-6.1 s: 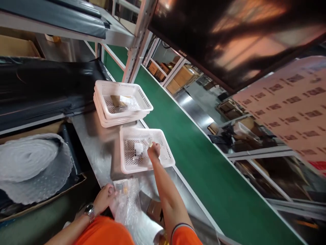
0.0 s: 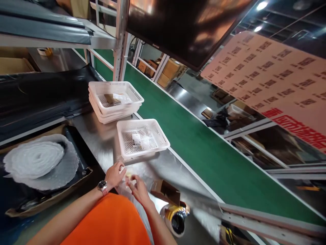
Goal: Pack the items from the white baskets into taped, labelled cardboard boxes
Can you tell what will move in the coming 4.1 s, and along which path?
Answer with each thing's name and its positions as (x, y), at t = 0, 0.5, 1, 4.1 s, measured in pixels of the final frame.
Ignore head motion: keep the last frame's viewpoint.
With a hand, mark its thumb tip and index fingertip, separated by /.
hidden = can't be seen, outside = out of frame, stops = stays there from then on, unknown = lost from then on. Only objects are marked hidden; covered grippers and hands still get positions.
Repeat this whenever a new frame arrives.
clear bubble wrap sheet: (134, 176) (134, 176) (134, 176) (117, 170)
small clear bag with yellow part: (129, 175) (141, 175) (135, 174) hidden
left hand: (124, 168)/(124, 168) (135, 172)/(127, 177) (128, 170)/(126, 177) (117, 164)/(120, 167)
right hand: (128, 181)/(128, 179) (137, 176)/(139, 177) (136, 176)/(131, 177) (121, 168)/(121, 170)

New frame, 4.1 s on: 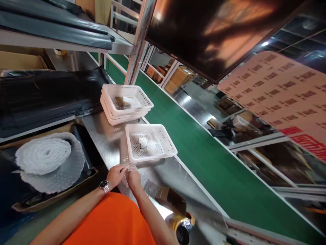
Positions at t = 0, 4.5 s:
right hand: (128, 171)/(127, 174) (130, 184)/(130, 171)

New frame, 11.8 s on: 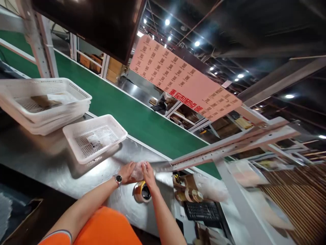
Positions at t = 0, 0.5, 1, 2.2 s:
clear bubble wrap sheet: (138, 171) (132, 176) (119, 173) (118, 173)
small brown cardboard box: (132, 180) (130, 182) (119, 178) (118, 179)
left hand: (139, 179)/(139, 167) (127, 175)/(131, 168) (116, 166)/(120, 162) (117, 180)/(115, 172)
right hand: (143, 162)/(142, 167) (134, 174)/(135, 179) (127, 180)/(120, 173) unknown

